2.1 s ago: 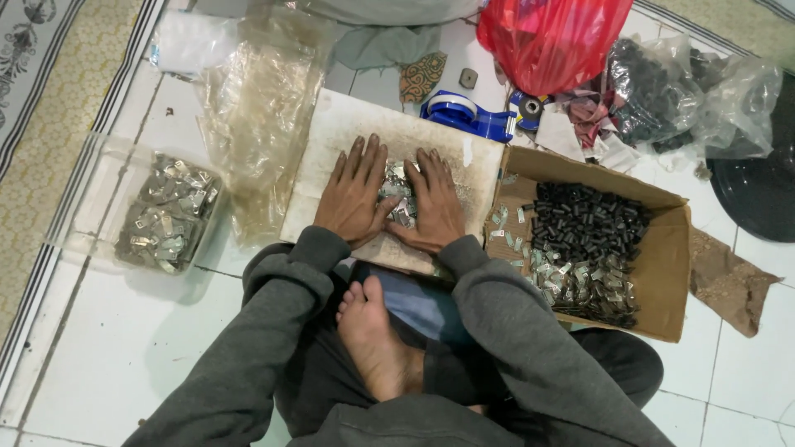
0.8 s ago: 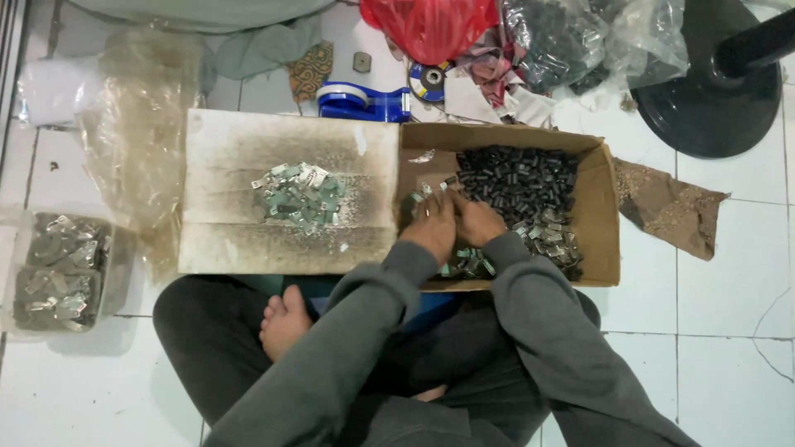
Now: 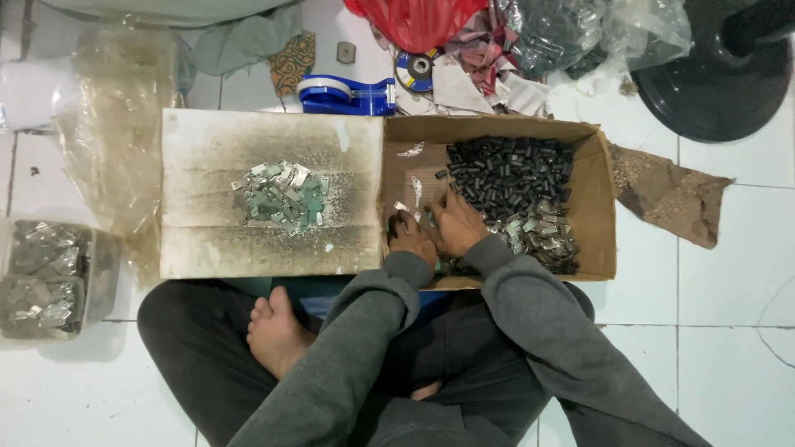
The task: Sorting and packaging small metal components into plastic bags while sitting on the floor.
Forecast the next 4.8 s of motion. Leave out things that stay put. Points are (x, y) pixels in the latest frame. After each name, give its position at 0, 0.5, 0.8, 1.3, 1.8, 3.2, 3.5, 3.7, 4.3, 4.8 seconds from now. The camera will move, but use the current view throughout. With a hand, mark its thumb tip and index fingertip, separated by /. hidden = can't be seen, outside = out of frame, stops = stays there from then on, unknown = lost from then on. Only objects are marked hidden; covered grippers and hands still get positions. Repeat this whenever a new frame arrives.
pile of small metal plates: (280, 195) (280, 195) (280, 195) (280, 195) (280, 195) (280, 195) (280, 195) (280, 195) (313, 183) (312, 186)
handful of small metal plates: (424, 222) (432, 238) (439, 251) (439, 255) (449, 249) (351, 184) (338, 182) (326, 179) hidden hidden
left hand: (423, 245)/(414, 234) (421, 248)/(415, 229) (424, 251)/(418, 247) (433, 254)/(425, 255) (448, 247)/(432, 251) (333, 164)/(334, 176) (311, 161)/(313, 164) (299, 163)/(310, 144) (278, 190)/(307, 162) (301, 217)/(275, 166)
right hand: (440, 237)/(433, 206) (444, 259)/(428, 231) (444, 255)/(436, 244) (441, 262)/(435, 253) (446, 252)/(435, 251) (370, 159)/(360, 170) (361, 155)/(348, 165) (356, 159)/(347, 156) (298, 205)/(302, 160) (286, 205)/(281, 172)

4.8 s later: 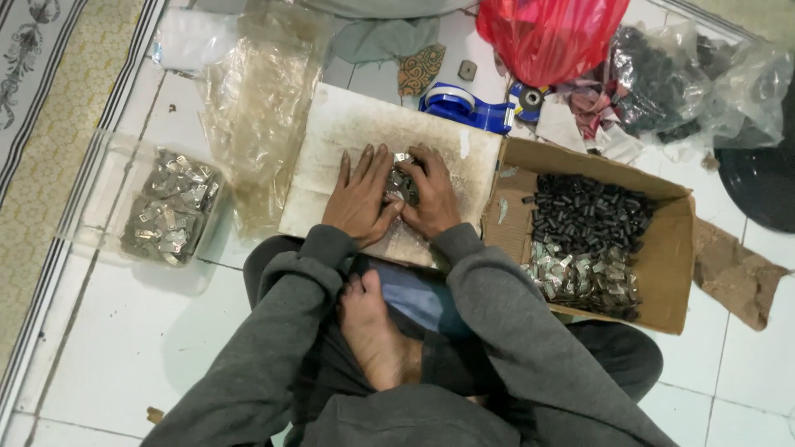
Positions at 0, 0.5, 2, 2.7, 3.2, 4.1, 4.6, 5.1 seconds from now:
pile of small metal plates: (400, 181) (394, 181) (388, 170) (388, 170) (388, 170) (388, 170) (388, 170) (406, 179)
handful of small metal plates: hidden hidden (544, 278) (541, 280) (548, 283) (462, 186) (413, 169) hidden
left hand: (403, 206)/(392, 155) (467, 236)/(453, 188) (530, 283)/(523, 282) (531, 280)/(523, 281) (540, 271)/(526, 274) (466, 174)/(458, 183) (415, 164)/(411, 156) (406, 225)/(390, 143)
right hand: (388, 193)/(395, 162) (505, 198)/(503, 193) (541, 281)/(537, 280) (547, 291)/(544, 281) (543, 256)/(537, 264) (474, 155)/(464, 171) (422, 152)/(420, 161) (413, 202)/(430, 160)

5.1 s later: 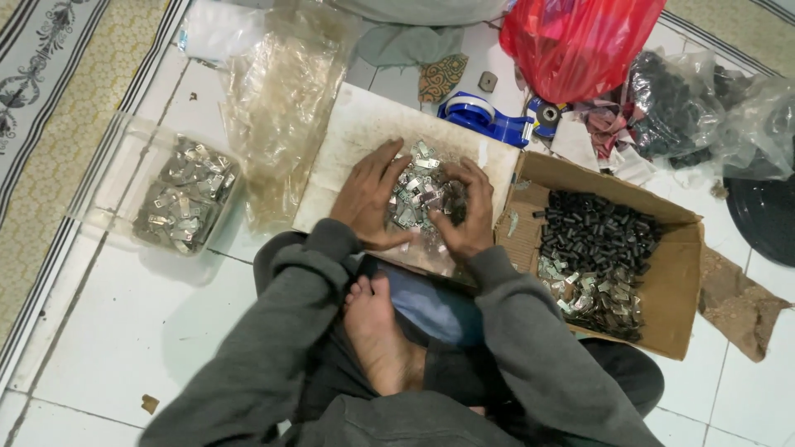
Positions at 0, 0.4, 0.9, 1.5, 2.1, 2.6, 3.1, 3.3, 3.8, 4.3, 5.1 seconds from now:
pile of small metal plates: (420, 190) (415, 197) (416, 186) (421, 186) (433, 181) (422, 185) stops
handful of small metal plates: hidden hidden hidden hidden hidden (582, 302) (578, 311) (587, 316) (588, 316) (575, 313) (562, 302)
left hand: (419, 233)/(410, 155) (406, 257)/(407, 147) (414, 205)/(415, 148) (446, 228)/(419, 136) (451, 213)/(422, 136) (559, 291)/(559, 275) (566, 317)/(558, 300) (572, 318)/(565, 295) (572, 324)/(558, 318) (561, 315)/(550, 317) (556, 272)/(528, 269)
right hand: (427, 211)/(446, 174) (408, 249)/(435, 158) (416, 221)/(420, 168) (408, 185)/(417, 144) (466, 164)/(443, 151) (592, 267)/(591, 264) (579, 328)/(579, 307) (594, 319)/(583, 309) (585, 330)/(585, 302) (569, 323)/(566, 313) (570, 279)/(557, 279)

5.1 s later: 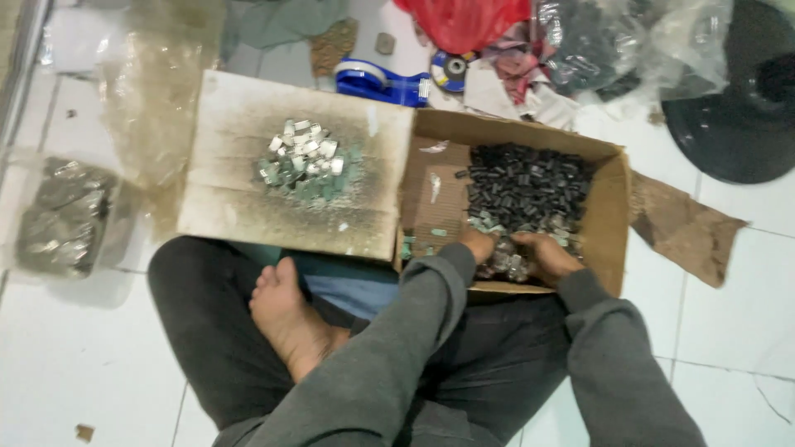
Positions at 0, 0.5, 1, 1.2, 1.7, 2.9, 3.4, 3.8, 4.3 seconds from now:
pile of small metal plates: (308, 159) (308, 159) (308, 159) (308, 159) (347, 166) (345, 158) (348, 160) (337, 162) (354, 156)
handful of small metal plates: (507, 258) (514, 254) (411, 175) (374, 162) hidden hidden hidden hidden hidden
left hand: (499, 229)/(478, 230) (507, 230)/(503, 234) (383, 144)/(395, 157) (315, 119)/(326, 127) (306, 140)/(311, 103) (338, 157)/(347, 122) (350, 204)/(339, 120) (344, 198)/(335, 114) (359, 201)/(355, 108)
right hand: (513, 234)/(505, 236) (527, 228)/(519, 243) (451, 149)/(439, 161) (415, 137)/(399, 143) (378, 174)/(381, 136) (337, 168)/(342, 143) (343, 204)/(343, 123) (343, 186)/(338, 137) (344, 207)/(373, 136)

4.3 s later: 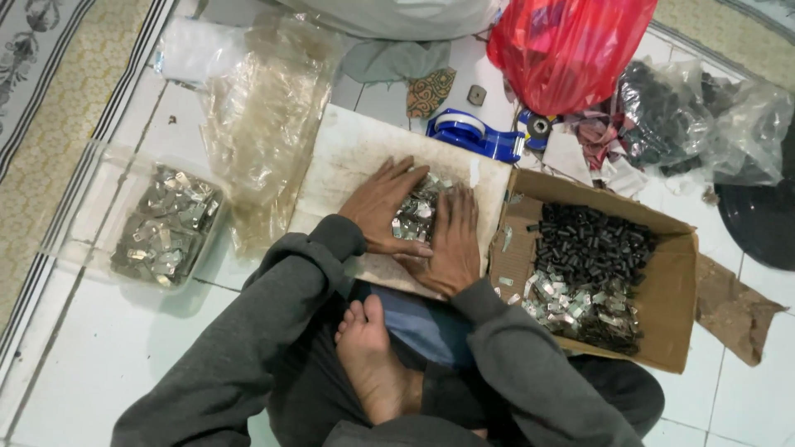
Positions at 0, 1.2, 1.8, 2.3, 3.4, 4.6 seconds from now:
pile of small metal plates: (420, 209) (403, 244) stops
small clear plastic bag: hidden hidden (272, 164) (244, 167) (364, 203) (349, 187)
left hand: (430, 257)/(430, 164) (397, 199)/(414, 189) (268, 208)/(265, 201) (257, 194)/(215, 194) (350, 218)/(362, 207) (362, 208)/(367, 190)
right hand: (397, 254)/(439, 190) (386, 230)/(371, 187) (269, 196)/(270, 173) (284, 189)/(283, 183) (377, 212)/(379, 201) (399, 200)/(404, 193)

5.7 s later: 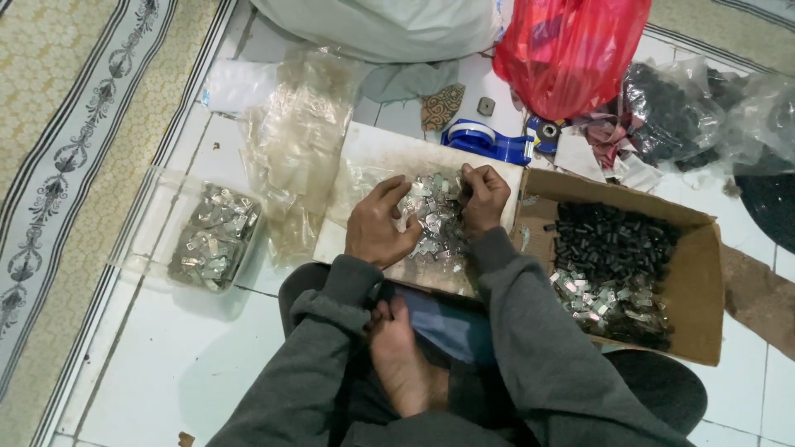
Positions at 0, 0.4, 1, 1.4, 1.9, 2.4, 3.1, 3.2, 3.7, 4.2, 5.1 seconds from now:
small clear plastic bag: (373, 189) (365, 192) (374, 189) (372, 190) (372, 195) (369, 195) (372, 194) (371, 191) (358, 186) (343, 192) (364, 195)
handful of small metal plates: (465, 194) (465, 189) (452, 195) (447, 192) (441, 198) (427, 207) (376, 197) hidden hidden hidden (344, 193)
left hand: (411, 219)/(409, 187) (416, 219)/(415, 188) (424, 226)/(421, 189) (424, 228)/(423, 191) (425, 228)/(425, 189) (425, 224)/(419, 186) (419, 209)/(415, 185) (413, 197)/(409, 178) (361, 174)/(362, 144) (381, 190)/(386, 164) (421, 224)/(421, 191)
right hand: (468, 167)/(472, 188) (464, 164)/(480, 174) (478, 168)/(457, 171) (462, 173)/(453, 175) (456, 179)/(455, 165) (461, 188)/(451, 178) (436, 200)/(440, 191) (436, 192)/(437, 184) (371, 254)/(372, 214) (398, 226)/(396, 213) (442, 193)/(444, 180)

